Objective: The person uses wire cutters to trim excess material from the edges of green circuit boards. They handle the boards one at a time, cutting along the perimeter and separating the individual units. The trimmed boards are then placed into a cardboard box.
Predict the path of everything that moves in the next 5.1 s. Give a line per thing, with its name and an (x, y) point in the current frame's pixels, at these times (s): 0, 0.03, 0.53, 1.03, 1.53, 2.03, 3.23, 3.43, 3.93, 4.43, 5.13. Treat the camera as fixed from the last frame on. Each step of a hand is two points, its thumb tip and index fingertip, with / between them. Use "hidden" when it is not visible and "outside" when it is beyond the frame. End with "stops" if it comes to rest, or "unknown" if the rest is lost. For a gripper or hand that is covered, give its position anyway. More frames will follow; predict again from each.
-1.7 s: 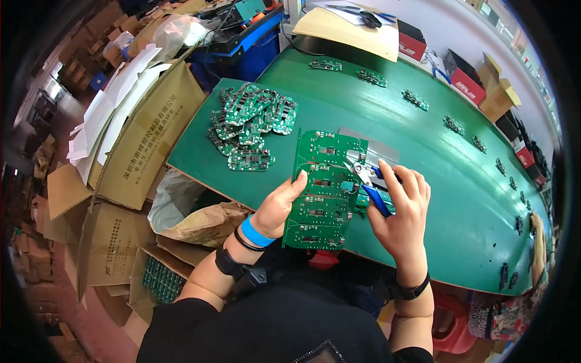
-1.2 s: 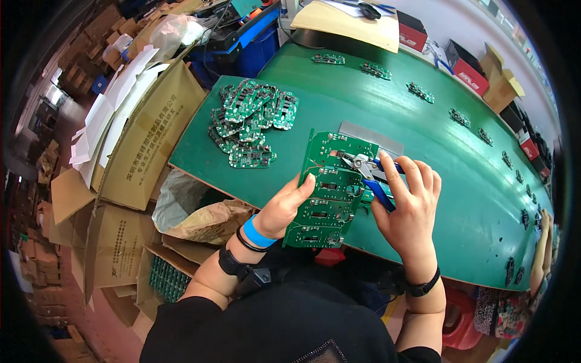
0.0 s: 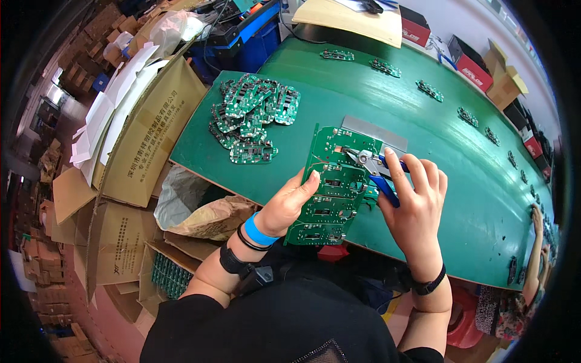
green four-unit circuit board panel: (332, 186) (332, 186) (329, 188) (310, 188) (312, 182) (329, 180) (326, 177) (324, 175) (316, 174) (308, 176) (317, 158)
blue-handled wire cutters: (376, 169) (376, 169) (372, 169) (380, 184) (378, 186) (363, 186) (358, 184) (357, 183) (370, 177) (366, 178) (345, 191)
left hand: (318, 171)/(336, 157) (318, 171)/(335, 157) (315, 170)/(335, 158) (279, 154)/(326, 155) (278, 149)/(326, 147) (300, 152)/(332, 150) (302, 153)/(325, 149) (301, 151)/(323, 148) (284, 147)/(319, 150) (276, 146)/(322, 144) (285, 130)/(321, 129)
right hand: (389, 195)/(390, 152) (389, 194)/(390, 151) (382, 194)/(385, 156) (387, 206)/(392, 171) (385, 205)/(391, 169) (372, 208)/(377, 169) (367, 206)/(371, 166) (366, 206)/(369, 165) (379, 198)/(381, 162) (374, 199)/(378, 166) (359, 212)/(359, 174)

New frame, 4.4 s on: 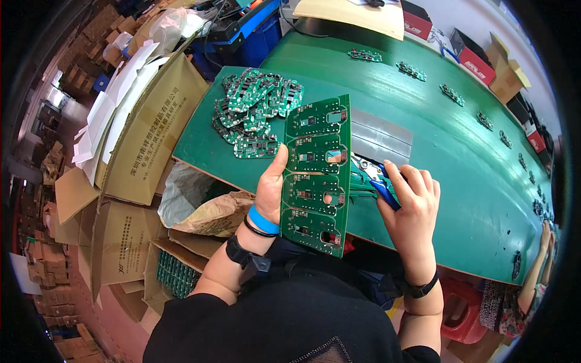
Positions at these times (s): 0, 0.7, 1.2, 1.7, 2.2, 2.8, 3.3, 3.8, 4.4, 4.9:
green four-unit circuit board panel: (316, 175) (326, 156) (327, 154) (323, 152) (311, 169) (311, 146) (312, 140) (313, 137) (309, 136) (312, 139)
blue-handled wire cutters: (377, 177) (351, 192) (350, 189) (348, 186) (375, 172) (371, 181) (338, 194) (335, 192) (331, 185) (331, 185)
left hand: (282, 143)/(331, 141) (292, 127)/(330, 125) (298, 127)/(327, 123) (290, 124)/(323, 121) (278, 136)/(326, 136) (274, 118)/(323, 120) (276, 109)/(321, 110) (277, 108)/(319, 108) (277, 108)/(316, 108) (281, 107)/(322, 111)
right hand: (384, 199)/(389, 165) (370, 212)/(370, 173) (369, 211)/(368, 172) (369, 208)/(367, 172) (385, 192)/(389, 159) (385, 205)/(388, 167) (362, 218)/(359, 179) (361, 215)/(356, 176) (363, 206)/(353, 172) (365, 198)/(353, 172)

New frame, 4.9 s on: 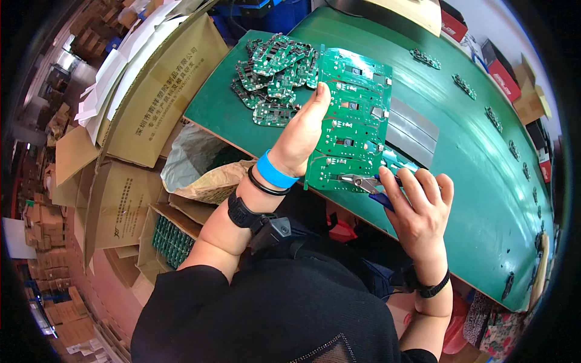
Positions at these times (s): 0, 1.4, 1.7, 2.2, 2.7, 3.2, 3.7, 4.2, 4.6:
green four-unit circuit board panel: (350, 123) (349, 152) (377, 180) (388, 72) (403, 103) (409, 110) (399, 99) (395, 106) (392, 94)
blue-handled wire cutters: (373, 187) (425, 217) (424, 206) stops
left hand: (320, 80)/(365, 93) (325, 111)/(373, 125) (352, 125)/(399, 144) (400, 71)/(407, 49) (409, 101)/(418, 89) (416, 110)/(422, 97) (421, 87)/(417, 81) (419, 87)/(412, 88) (418, 73)/(413, 76)
right hand: (394, 199)/(389, 171) (420, 236)/(438, 205) (406, 187)/(405, 170) (402, 169)/(405, 170) (394, 165)/(393, 162) (401, 167)/(398, 160) (413, 159)/(412, 147) (426, 157)/(421, 154) (434, 150)/(439, 131)

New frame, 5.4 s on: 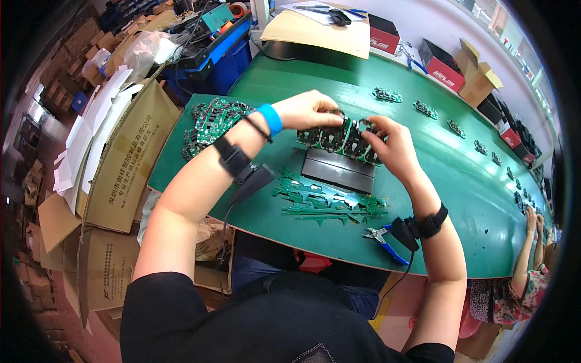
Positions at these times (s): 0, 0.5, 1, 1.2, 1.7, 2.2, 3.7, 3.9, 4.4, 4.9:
blue-handled wire cutters: (384, 238) (384, 238) (384, 238) (384, 238) (384, 238) (384, 238) (384, 238) (384, 238) (378, 238) (388, 197)
small green circuit board: hidden (329, 97) (350, 73) (355, 77) (360, 84) stops
small green circuit board: hidden (306, 103) (341, 82) (342, 84) (317, 72) stops
small green circuit board: hidden (357, 136) (391, 164) (388, 174) (390, 173) (384, 142) (276, 66) stops
small green circuit board: hidden (383, 151) (412, 191) (409, 194) (409, 193) (401, 192) (401, 170) (391, 174) (232, 114) (185, 149)
green circuit board edge strip: hidden (337, 150) (337, 150) (337, 150) (337, 150) (337, 150) (347, 155) (338, 190) hidden hidden
left hand: (341, 125)/(340, 121) (330, 83)/(322, 86) (341, 65)/(335, 69) (339, 67)/(331, 65) (293, 48)/(288, 58) (381, 148)/(400, 134) (333, 165)/(333, 157) (334, 185)/(339, 170) (240, 127)/(226, 105) (184, 147)/(179, 144)
right hand: (365, 133)/(369, 124) (366, 128)/(365, 126) (399, 164)/(398, 156) (396, 172)/(394, 164) (399, 174)/(398, 166) (402, 163)/(401, 153) (414, 153)/(408, 146) (406, 154)/(398, 148) (382, 240)/(399, 190) (394, 212)/(400, 185)

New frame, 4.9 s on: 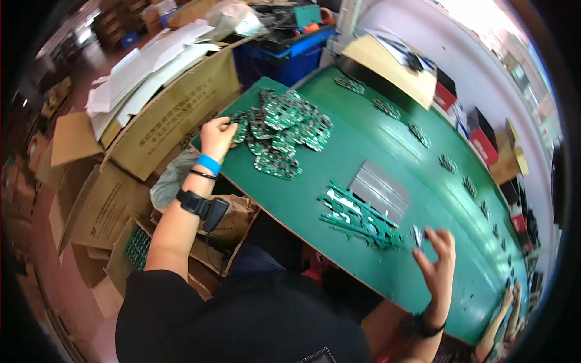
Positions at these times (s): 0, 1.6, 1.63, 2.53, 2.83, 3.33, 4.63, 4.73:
blue-handled wire cutters: (419, 239) (387, 191) stops
bunch of green scrap strips: (360, 218) (331, 238) (325, 241) (204, 174) hidden hidden hidden hidden
stack of green circuit board panels: (137, 250) (137, 250) (137, 250) (137, 250) (137, 250) (161, 263) (147, 289) (141, 285)
left hand: (237, 125)/(232, 120) (331, 258)/(340, 254) (330, 257)/(340, 254) (194, 161)/(214, 167) (161, 209)/(167, 208) (178, 276)/(156, 254) (141, 301)/(145, 290) (132, 305)/(138, 285)
right hand: (416, 254)/(428, 232) (344, 266)/(350, 236) (341, 269)/(345, 239) (215, 211)/(203, 198) (256, 202)/(251, 200) (268, 204)/(264, 202) (262, 212)/(257, 209) (270, 221)/(265, 213)

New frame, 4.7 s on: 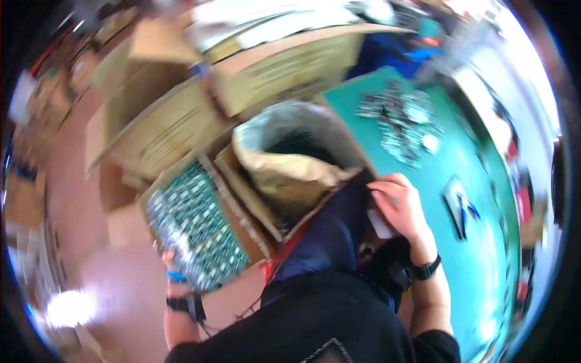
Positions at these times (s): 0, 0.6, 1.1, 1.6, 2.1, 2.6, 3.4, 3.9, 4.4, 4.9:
blue-handled wire cutters: (467, 209) (460, 215) (497, 266) (502, 291) (479, 267) (479, 263) (468, 271) (469, 272) (471, 294) (496, 283)
stack of green circuit board panels: (195, 227) (464, 190) (487, 252) (491, 265) stops
yellow rubber band: (207, 241) (471, 204) (493, 257) (497, 270) (498, 268) (498, 268) (513, 252) (359, 115) hidden hidden
green four-unit circuit board panel: hidden hidden (499, 255) (500, 266) (507, 266) stops
left hand: (174, 248)/(187, 226) (431, 172)/(439, 165) (494, 249)/(491, 242) (500, 261)/(482, 242) (496, 259)/(499, 218) (494, 259)/(495, 218) (520, 239)/(518, 237) (338, 86)/(336, 91) (341, 113)/(341, 107) (458, 222)/(465, 223)
right hand: (381, 196)/(380, 187) (457, 234)/(466, 219) (487, 276)/(490, 265) (499, 293)/(501, 287) (478, 278)/(472, 257) (477, 271)/(475, 253) (467, 280)/(460, 262) (468, 283)/(463, 261) (465, 298)/(476, 278) (480, 285)/(500, 285)

